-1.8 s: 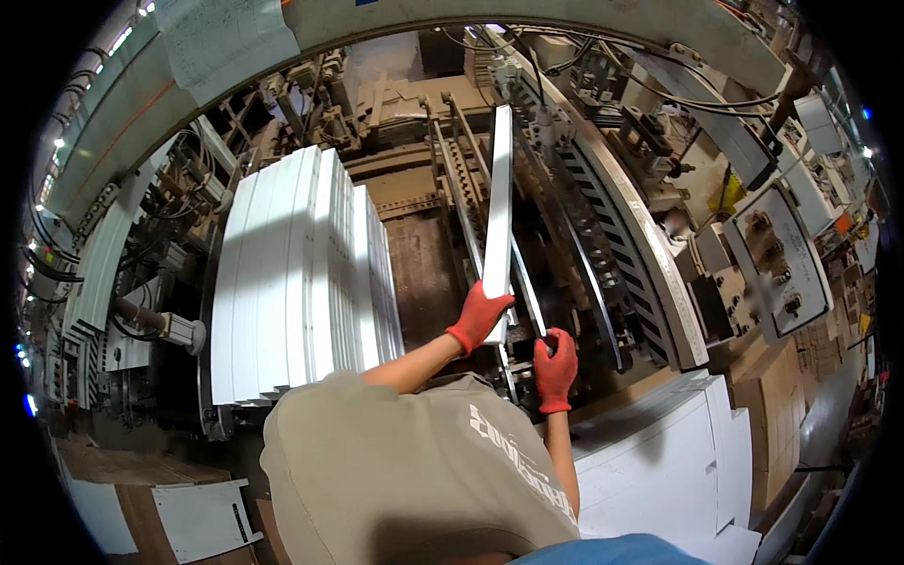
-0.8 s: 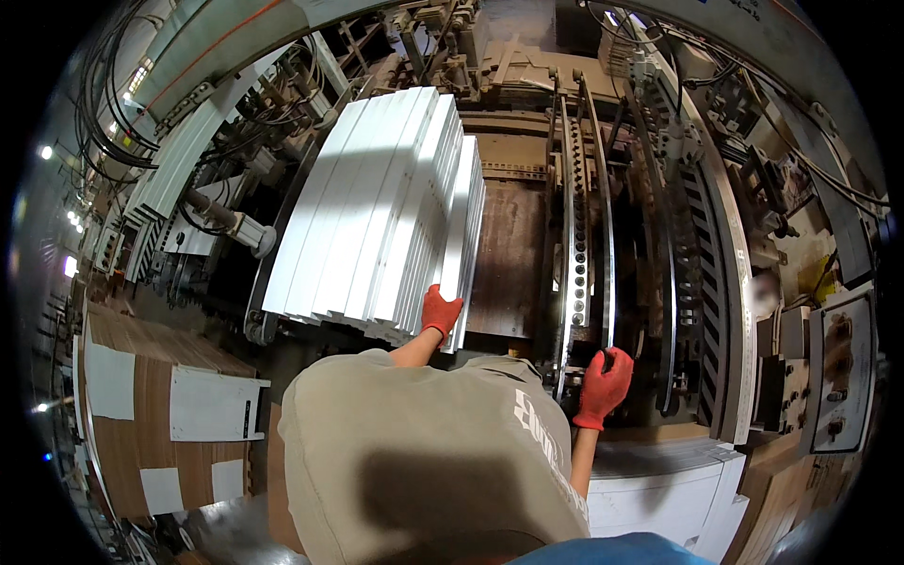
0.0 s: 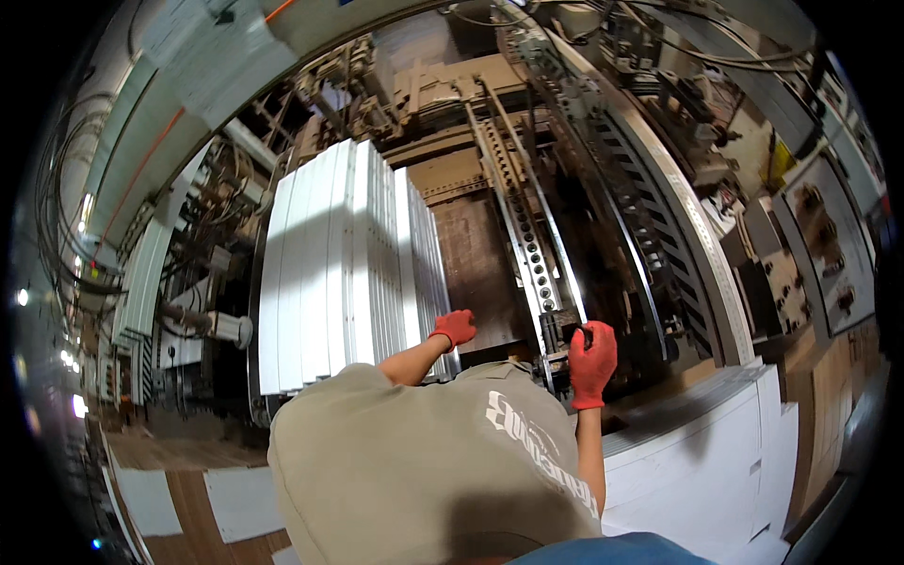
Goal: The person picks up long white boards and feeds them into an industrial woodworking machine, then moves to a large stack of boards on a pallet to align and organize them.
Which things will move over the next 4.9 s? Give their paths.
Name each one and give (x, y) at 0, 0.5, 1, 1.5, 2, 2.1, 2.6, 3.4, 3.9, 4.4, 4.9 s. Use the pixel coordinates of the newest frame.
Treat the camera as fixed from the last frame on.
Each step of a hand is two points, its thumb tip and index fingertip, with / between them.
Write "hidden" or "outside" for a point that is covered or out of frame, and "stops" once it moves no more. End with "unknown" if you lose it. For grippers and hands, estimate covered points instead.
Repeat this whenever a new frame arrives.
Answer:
long narrow white board: hidden (673, 527) (655, 540) (647, 541) (725, 553) (752, 546) (708, 490) (632, 359) (617, 255) (608, 203) (619, 192)
left hand: (473, 325)/(466, 322) (504, 264)/(509, 258) (571, 297)/(578, 295) (575, 306)/(582, 303) (597, 422)/(642, 396) (601, 441)/(655, 415) (541, 283)/(529, 271) (540, 235)/(554, 226) (617, 236)/(611, 236) (632, 212)/(620, 184) (633, 200)/(611, 180)
right hand: (582, 333)/(588, 329) (619, 371)/(624, 368) (592, 514)/(593, 530) (603, 512)/(595, 517) (652, 480)/(662, 490) (681, 477)/(691, 481) outside/(729, 562) (700, 521)/(697, 523) (674, 409)/(676, 413) (657, 343)/(666, 349) (655, 315)/(673, 311)

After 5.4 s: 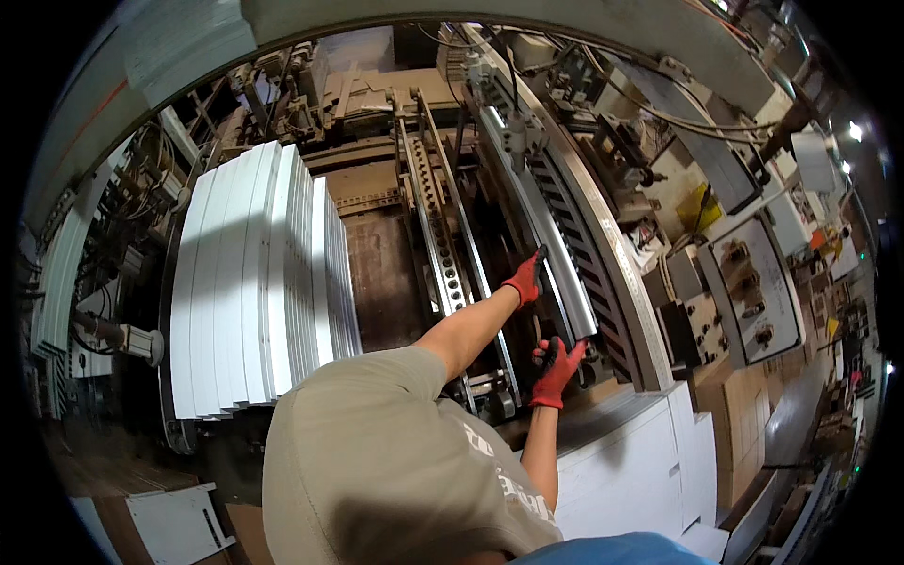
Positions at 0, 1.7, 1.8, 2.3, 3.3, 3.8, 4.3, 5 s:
long narrow white board: (548, 226) (523, 208) (540, 230) (530, 232) (546, 221) (516, 228) (382, 247) (269, 274)
left hand: (539, 243)/(543, 248) (534, 211)/(534, 214) (545, 224)/(540, 222) (535, 260)/(537, 241) (574, 270)/(566, 270) (554, 288)/(529, 287) (392, 341)/(377, 318) (295, 333)/(275, 325)
right hand: (557, 337)/(578, 330) (492, 354)/(505, 346) (496, 357)/(509, 351) (495, 365)/(500, 369) (586, 332)/(587, 329) (532, 355)/(534, 346) (471, 366)/(474, 358) (473, 364)/(473, 360)

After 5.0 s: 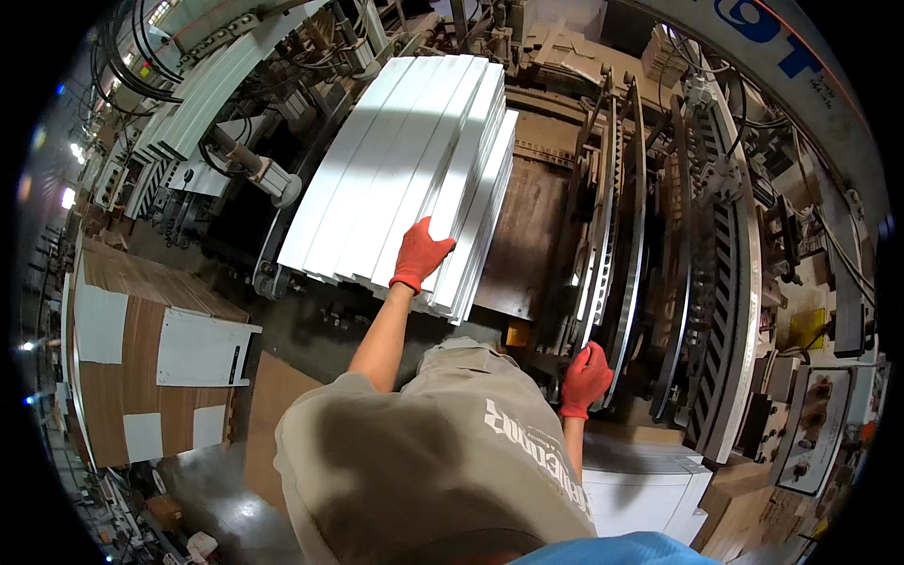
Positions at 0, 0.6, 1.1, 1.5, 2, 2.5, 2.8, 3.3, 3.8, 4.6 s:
long narrow white board: (453, 177) (448, 173) (448, 150) (448, 150) (448, 150) hidden hidden hidden hidden hidden
left hand: (449, 240)/(431, 223) (437, 239)/(427, 206) (597, 323)/(611, 307) (541, 385)/(541, 373) (484, 229)/(484, 210) (590, 369)/(586, 375) (600, 421)/(608, 415) (589, 409)/(590, 398) (610, 386)/(614, 377) (546, 545)/(556, 542)
right hand: (588, 350)/(589, 346) (588, 352)/(589, 349) (585, 358)/(590, 353) (582, 369)/(580, 372) (584, 372)/(583, 372) (576, 361)/(574, 368) (550, 361)/(560, 359) (544, 323)/(549, 310) (541, 392)/(541, 386) (538, 496)/(547, 495)

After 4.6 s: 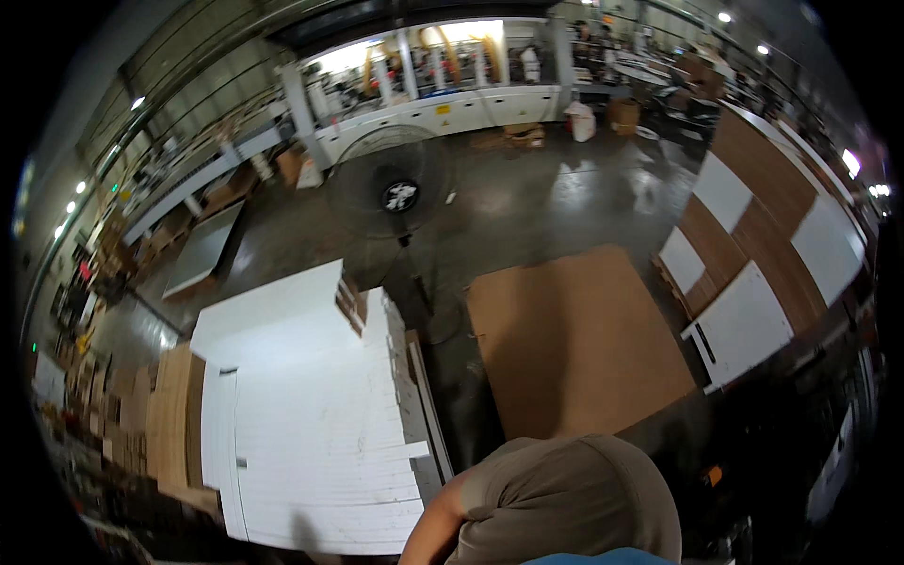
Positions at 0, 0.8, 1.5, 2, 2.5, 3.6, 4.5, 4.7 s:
left hand: (352, 517)/(345, 517) (422, 464)/(415, 459) (444, 459)/(439, 452) (433, 464)/(430, 457) (378, 479)/(377, 473) outside (335, 427)/(321, 432) (336, 429)/(324, 434)
right hand: outside (368, 537)/(360, 538) (557, 467)/(560, 465) (591, 560)/(595, 556) (582, 471)/(574, 467) (498, 401)/(503, 399) (314, 376)/(306, 370) (312, 379)/(305, 373)

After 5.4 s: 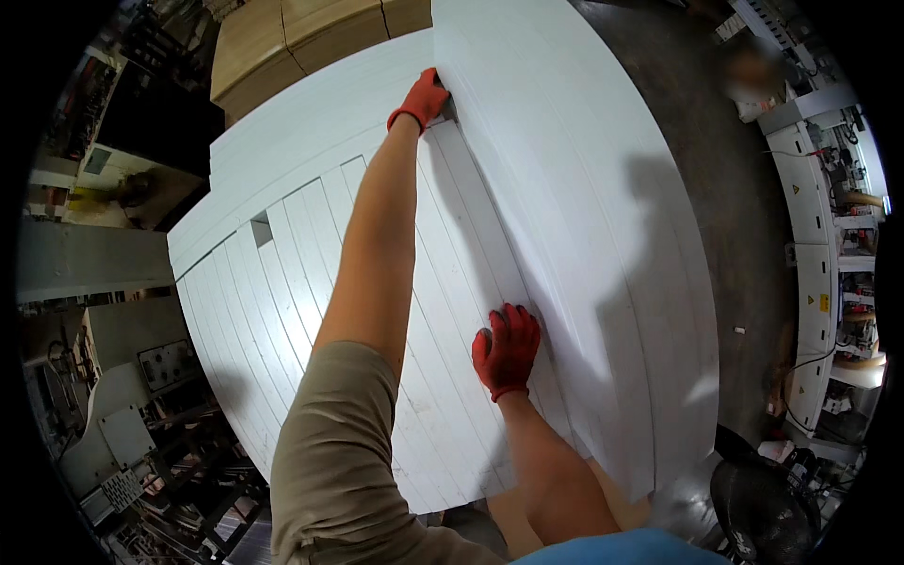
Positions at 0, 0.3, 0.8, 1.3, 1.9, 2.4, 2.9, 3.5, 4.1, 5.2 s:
bundle of long white boards: (551, 212) (551, 212) (574, 219) (566, 292) (566, 292) (566, 292) (559, 288) (527, 325) (509, 344) (547, 339)
left hand: (449, 91)/(447, 71) (452, 93)/(453, 73) (456, 104)/(466, 91) (478, 251)/(462, 207) (449, 429)/(448, 408) (458, 441)/(459, 415) (455, 433)/(469, 416) (449, 430)/(464, 413) (452, 436)/(465, 416) (595, 475)/(545, 427)
right hand: (488, 334)/(497, 315) (491, 333)/(501, 313) (493, 332)/(504, 314) (485, 340)/(497, 322) (482, 320)/(492, 309) (487, 395)/(498, 392) (563, 439)/(595, 434) (560, 446)/(587, 436) (557, 474)/(572, 459) (562, 476)/(566, 463)

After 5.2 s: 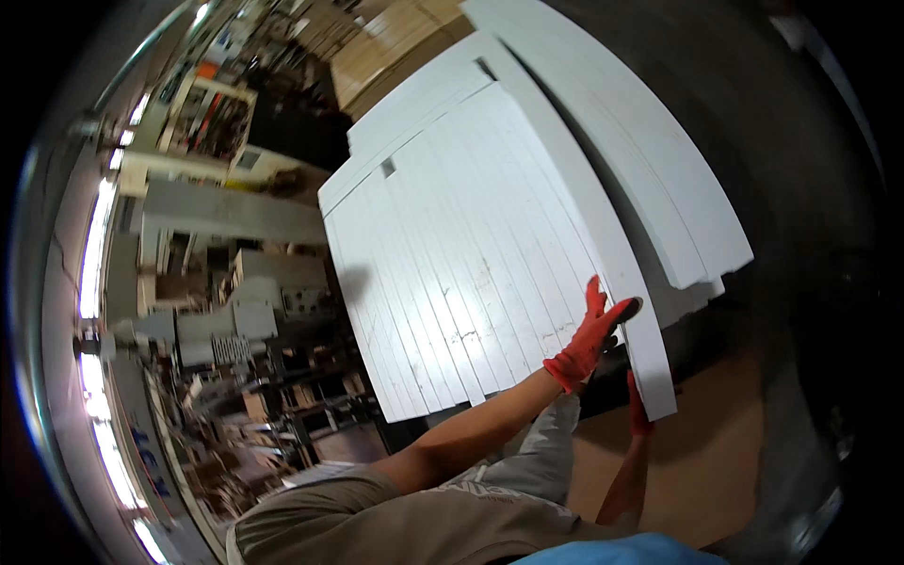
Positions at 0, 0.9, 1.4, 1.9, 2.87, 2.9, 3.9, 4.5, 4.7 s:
bundle of long white boards: (593, 212) (553, 195) (520, 270) (509, 316) (433, 356) (436, 355) (384, 373) stops
long narrow white board: hidden hidden hidden hidden hidden hidden (351, 366) (271, 446) (263, 434)
left hand: (635, 302)/(595, 278) (551, 312)/(539, 279) (452, 375)/(478, 331) (448, 412)/(460, 365) (437, 438)/(419, 396) (436, 438)/(418, 396) (329, 451)/(312, 427) (245, 470)/(244, 463) (251, 446)/(254, 436)
right hand: (645, 387)/(651, 375) (589, 371)/(573, 363) (486, 397)/(504, 375) (499, 430)/(493, 413) (513, 431)/(511, 431) (517, 429)/(514, 429) (425, 421)/(452, 377) (332, 362)/(340, 341) (293, 393)/(301, 376)

